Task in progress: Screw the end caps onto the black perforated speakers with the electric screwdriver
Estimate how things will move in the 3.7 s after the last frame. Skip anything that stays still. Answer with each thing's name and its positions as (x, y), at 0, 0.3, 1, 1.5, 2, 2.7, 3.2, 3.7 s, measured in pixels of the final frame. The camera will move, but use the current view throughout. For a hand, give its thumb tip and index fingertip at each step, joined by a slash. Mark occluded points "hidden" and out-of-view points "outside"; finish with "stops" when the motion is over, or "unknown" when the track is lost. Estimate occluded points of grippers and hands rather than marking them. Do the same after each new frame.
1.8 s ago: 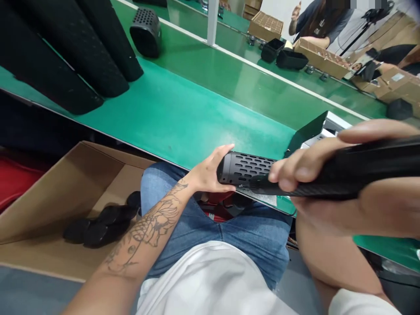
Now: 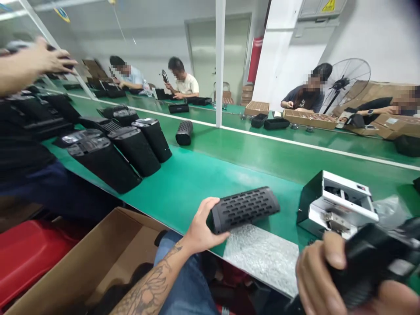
black electric screwdriver: hidden (276, 238) hidden hidden (382, 262) outside outside (413, 310)
black perforated speaker: (244, 209) (241, 158) (253, 149) stops
black perforated speaker: (184, 133) (184, 133) (184, 133) (192, 131) (233, 180) (267, 249) stops
left hand: (227, 231)/(220, 199) (238, 172)/(227, 156) (206, 143)/(193, 136) (199, 133)/(195, 132) (216, 199)/(212, 176) (231, 264)/(243, 219) (241, 266)/(241, 220) (242, 268)/(241, 222)

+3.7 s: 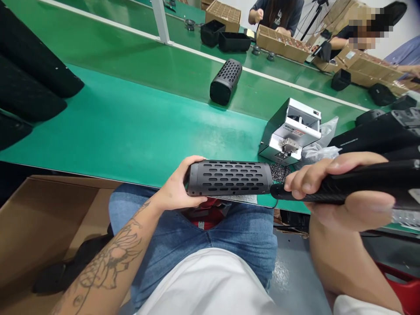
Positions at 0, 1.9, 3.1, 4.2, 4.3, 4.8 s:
black electric screwdriver: (351, 186) (316, 190) (296, 192) hidden hidden (201, 180)
black perforated speaker: (230, 179) (228, 177) (228, 178) (226, 177) (225, 178) (216, 178)
left hand: (206, 197)/(203, 160) (210, 199)/(204, 159) (210, 199)/(205, 161) (213, 199)/(206, 158) stops

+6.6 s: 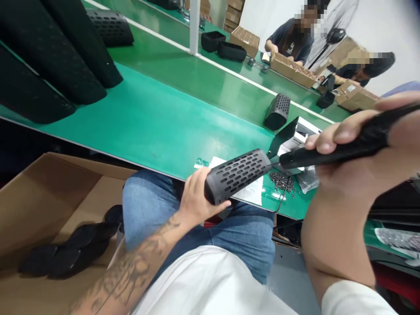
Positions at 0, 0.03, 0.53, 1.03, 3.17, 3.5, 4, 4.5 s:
black electric screwdriver: (351, 144) (353, 141) (353, 144) (351, 182) (330, 172) (309, 163) (304, 163) (329, 155)
black perforated speaker: (238, 175) (236, 177) (239, 184) (237, 172) (243, 175) stops
left hand: (227, 200)/(213, 169) (227, 205)/(210, 174) (244, 205)/(263, 190) (250, 187)/(252, 160) (235, 189)/(242, 159) stops
right hand: (396, 116)/(371, 113) (386, 116)/(375, 114) (340, 138)/(341, 138) (371, 184)/(357, 166) (342, 173)/(327, 163) (296, 164)/(292, 156) (281, 174)/(278, 163) unknown

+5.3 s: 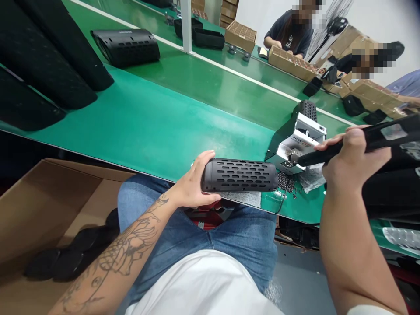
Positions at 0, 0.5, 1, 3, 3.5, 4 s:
black electric screwdriver: (354, 144) (266, 187) (240, 173) hidden hidden (365, 156)
black perforated speaker: (239, 176) (240, 175) (236, 175) (237, 95) stops
black perforated speaker: (127, 47) (127, 47) (127, 47) (127, 47) (157, 33) (222, 111)
left hand: (218, 195)/(216, 153) (223, 196)/(220, 156) (224, 198)/(221, 157) (169, 75)/(143, 49) (154, 62)/(133, 42) (184, 110)/(186, 120)
right hand: (347, 132)/(351, 135) (285, 200)/(272, 160) (224, 179)/(228, 166) unknown

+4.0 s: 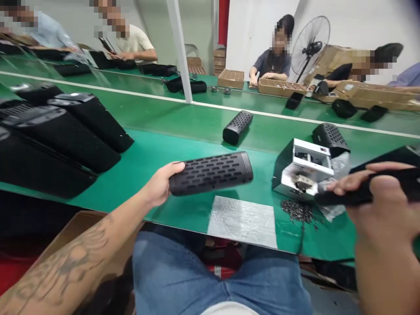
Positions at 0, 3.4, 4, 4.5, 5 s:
black electric screwdriver: (374, 190) (328, 261) (292, 251) (298, 256) (351, 168)
black perforated speaker: (211, 173) (248, 223) (244, 224) (245, 224) (249, 222)
left hand: (186, 161)/(190, 165) (230, 246)/(224, 205) (233, 248)/(226, 206) (232, 248)/(224, 207) (229, 245)/(221, 205)
right hand: (363, 178)/(368, 173) (370, 288)/(338, 237) (285, 266)/(280, 241) (290, 274)/(280, 243) (335, 159)/(339, 164)

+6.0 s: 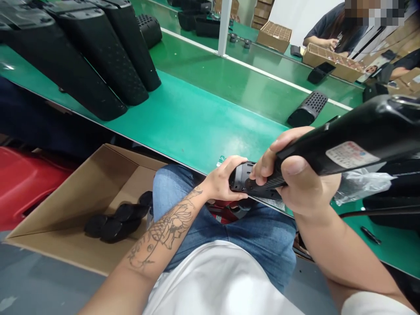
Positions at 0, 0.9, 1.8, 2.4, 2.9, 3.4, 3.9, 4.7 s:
black electric screwdriver: (322, 151) (313, 161) (418, 149) (408, 160) (393, 177) (384, 177) outside (408, 153)
black perforated speaker: (256, 179) (256, 179) (267, 184) (259, 169) (259, 171) (260, 171) (259, 174) (263, 174)
left hand: (246, 200)/(248, 161) (247, 195)/(248, 161) (263, 216)/(291, 219) (274, 191)/(275, 158) (274, 190)/(275, 158) (274, 190)/(275, 159) (277, 192)/(273, 159) (253, 189)/(258, 157)
right hand: (279, 160)/(275, 149) (259, 183)/(263, 171) (391, 140)/(391, 142) unknown

